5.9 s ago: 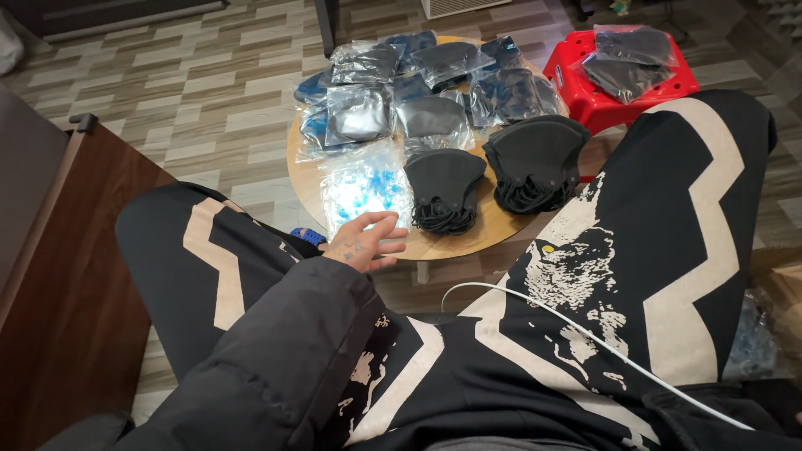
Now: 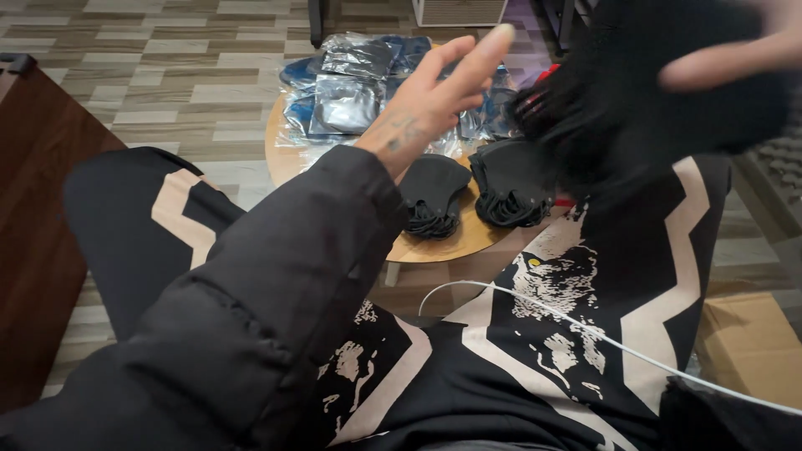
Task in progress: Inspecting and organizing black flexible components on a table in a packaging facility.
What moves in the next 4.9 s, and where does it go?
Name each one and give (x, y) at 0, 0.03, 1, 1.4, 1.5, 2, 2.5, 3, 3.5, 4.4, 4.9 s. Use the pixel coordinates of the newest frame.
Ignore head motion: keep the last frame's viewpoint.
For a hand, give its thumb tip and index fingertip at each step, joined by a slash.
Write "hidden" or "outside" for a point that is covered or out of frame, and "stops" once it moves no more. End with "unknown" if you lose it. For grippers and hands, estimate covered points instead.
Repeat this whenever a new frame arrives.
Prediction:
stack of black face masks: (652, 100) (610, 108) (450, 188) (429, 232) (429, 225) (424, 184) (431, 191) stops
black face mask: hidden hidden hidden hidden hidden hidden hidden (429, 173) (440, 164) (394, 207) (389, 209)
left hand: (487, 54)/(474, 45) (494, 54)/(473, 40) (462, 133)/(447, 152) (470, 184)/(442, 180) (458, 192)/(420, 197) (437, 193)/(401, 184) (392, 191)/(364, 181) (396, 216)/(380, 202) (393, 216)/(382, 205) (371, 198)/(356, 205) (372, 207)/(354, 212)
right hand: (629, 96)/(615, 58) (629, 96)/(615, 58) (524, 101)/(479, 127) (439, 210)/(442, 201) (443, 204)/(447, 188) (436, 170)/(446, 143) (453, 168)/(464, 131) (457, 183)/(466, 152) (480, 144)/(482, 141) (450, 184)/(446, 183) (462, 190)/(470, 169)

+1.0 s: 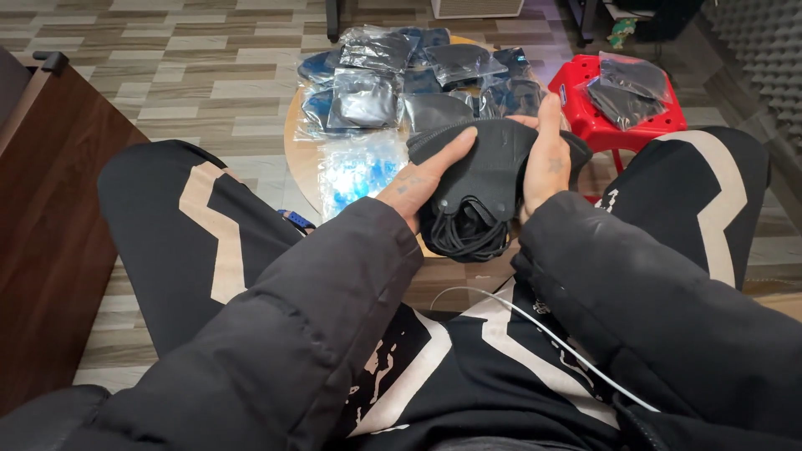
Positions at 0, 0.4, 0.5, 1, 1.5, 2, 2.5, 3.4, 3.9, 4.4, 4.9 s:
stack of black face masks: (479, 182) (456, 226) (455, 220) (446, 180) (454, 186) stops
black face mask: hidden hidden hidden hidden hidden (450, 169) (461, 160) (414, 202) (409, 204) stops
left hand: (489, 127)/(471, 147) (496, 179)/(465, 176) (482, 187)/(442, 193) (458, 189)/(422, 179) (413, 186)/(384, 177) (416, 212)/(400, 197) (414, 211)/(402, 200) (391, 192)/(376, 200) (392, 202)/(374, 206) (388, 206)/(371, 211) (391, 208)/(377, 213)
right hand: (553, 95)/(504, 122) (462, 206)/(464, 197) (465, 200)/(468, 184) (457, 166)/(466, 139) (474, 163)/(487, 126) (478, 179)/(488, 147) (503, 140)/(505, 137) (472, 180)/(467, 179) (483, 186)/(492, 165) (477, 184)/(489, 148) (498, 148)/(498, 146)

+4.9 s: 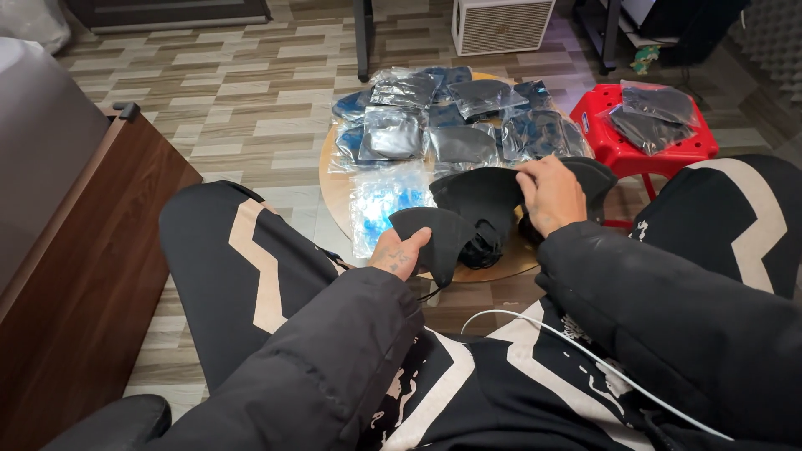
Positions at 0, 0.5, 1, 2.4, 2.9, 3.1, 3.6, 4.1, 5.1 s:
black face mask: (436, 234) (423, 218) hidden hidden hidden hidden hidden hidden hidden
black face mask: (482, 197) (486, 225) (452, 237) (447, 234) (431, 235) (431, 235) (430, 230) hidden hidden
black face mask: hidden hidden hidden hidden (474, 197) (474, 197) (489, 194) (450, 237) (458, 232)
left hand: (417, 234)/(403, 239) (421, 213)/(408, 223) (437, 199)/(429, 223) (437, 217)/(427, 230) (417, 223)/(404, 232) (418, 222)/(404, 231) (414, 218)/(402, 226) (434, 217)/(421, 221) (417, 197)/(432, 187)
right hand: (519, 176)/(519, 173) (508, 203)/(500, 197) (478, 222)/(479, 219) (475, 204)/(470, 214) (491, 224)/(487, 211) (496, 222)/(496, 207) (528, 182)/(525, 174) (481, 219)/(478, 210) (482, 211)/(475, 224)

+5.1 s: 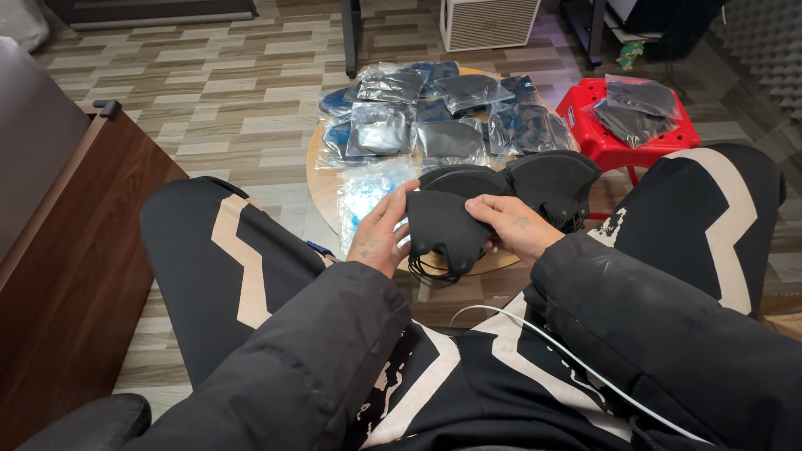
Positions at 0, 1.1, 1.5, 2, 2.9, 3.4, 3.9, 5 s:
black face mask: (445, 225) (419, 227) (418, 227) (416, 228) hidden hidden hidden hidden
black face mask: hidden (462, 191) (462, 191) (469, 191) (438, 225) (443, 229) (445, 225) (415, 225)
left hand: (403, 191)/(418, 181) (401, 217)/(388, 223) (400, 218)/(389, 225) (403, 218)/(392, 226) (426, 208)/(423, 214) (440, 198)/(429, 216) (401, 188)/(418, 179) (402, 215)/(391, 225)
right hand: (469, 205)/(463, 218) (475, 225)/(473, 211) (487, 207)/(492, 193) (500, 179)/(500, 174) (468, 206)/(470, 206) (465, 207)/(464, 208) (465, 201)/(459, 218) (471, 201)/(469, 202)

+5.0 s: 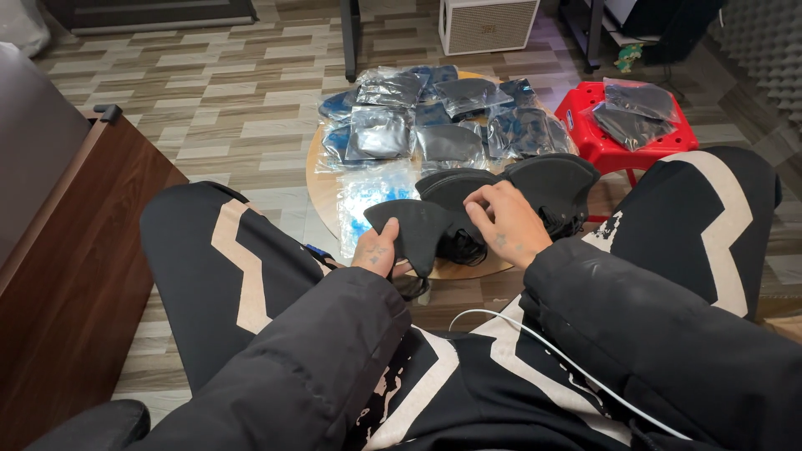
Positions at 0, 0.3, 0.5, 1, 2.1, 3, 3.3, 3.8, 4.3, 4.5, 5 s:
black face mask: (455, 193) (455, 193) (455, 193) (464, 195) (440, 232) (445, 234) (443, 230) (410, 225) (421, 225) stops
left hand: (402, 218)/(390, 227) (405, 216)/(393, 223) (407, 217)/(394, 224) (408, 218)/(394, 225) (425, 206)/(425, 222) (399, 191)/(424, 188) (395, 189)/(422, 188) (398, 216)/(388, 225) (408, 214)/(396, 222) stops
right hand: (471, 204)/(468, 205) (473, 222)/(470, 210) (476, 223)/(475, 208) (495, 191)/(490, 175) (468, 223)/(472, 218) (466, 208)/(457, 228) (464, 206)/(455, 224) (470, 213)/(468, 215) (473, 228)/(473, 212) (481, 218)/(485, 203) (497, 180)/(498, 176)

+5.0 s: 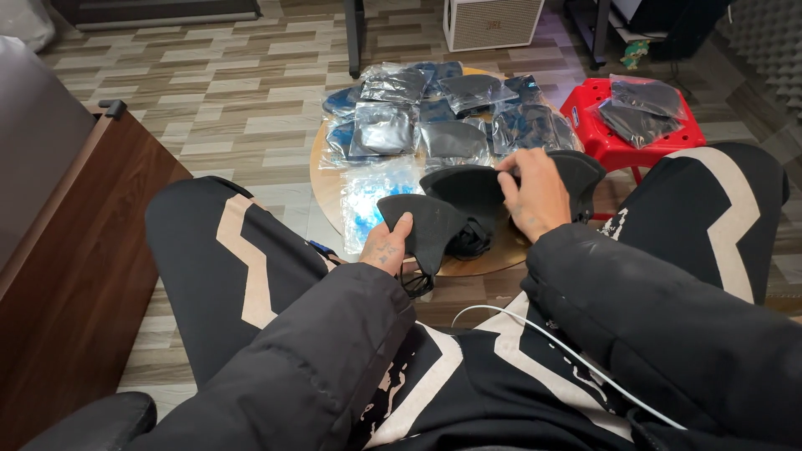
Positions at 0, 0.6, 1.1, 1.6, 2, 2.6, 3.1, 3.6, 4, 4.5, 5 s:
black face mask: (471, 190) (435, 223) (445, 225) (447, 224) (452, 227) (415, 218) (420, 220) (420, 219) (409, 212) hidden hidden
black face mask: hidden hidden hidden hidden hidden (461, 189) (461, 189) (470, 190) (482, 212) (444, 225) (449, 231)
left hand: (416, 212)/(401, 219) (417, 209)/(410, 208) (420, 181)/(426, 210) (402, 183)/(419, 175) (407, 190)/(427, 184) (398, 212)/(386, 219) (406, 209)/(389, 215) (404, 211)/(389, 214) (396, 208)/(382, 211) (434, 209)/(427, 209) (438, 194)/(434, 208)
right hand: (503, 177)/(504, 173) (469, 209)/(469, 204) (471, 207)/(477, 203) (466, 201)/(461, 217) (468, 201)/(464, 220) (473, 211)/(477, 207) (479, 215)/(485, 200) (504, 176)/(507, 170) (505, 189)/(502, 184) (470, 208)/(474, 206) (472, 205)/(467, 216)

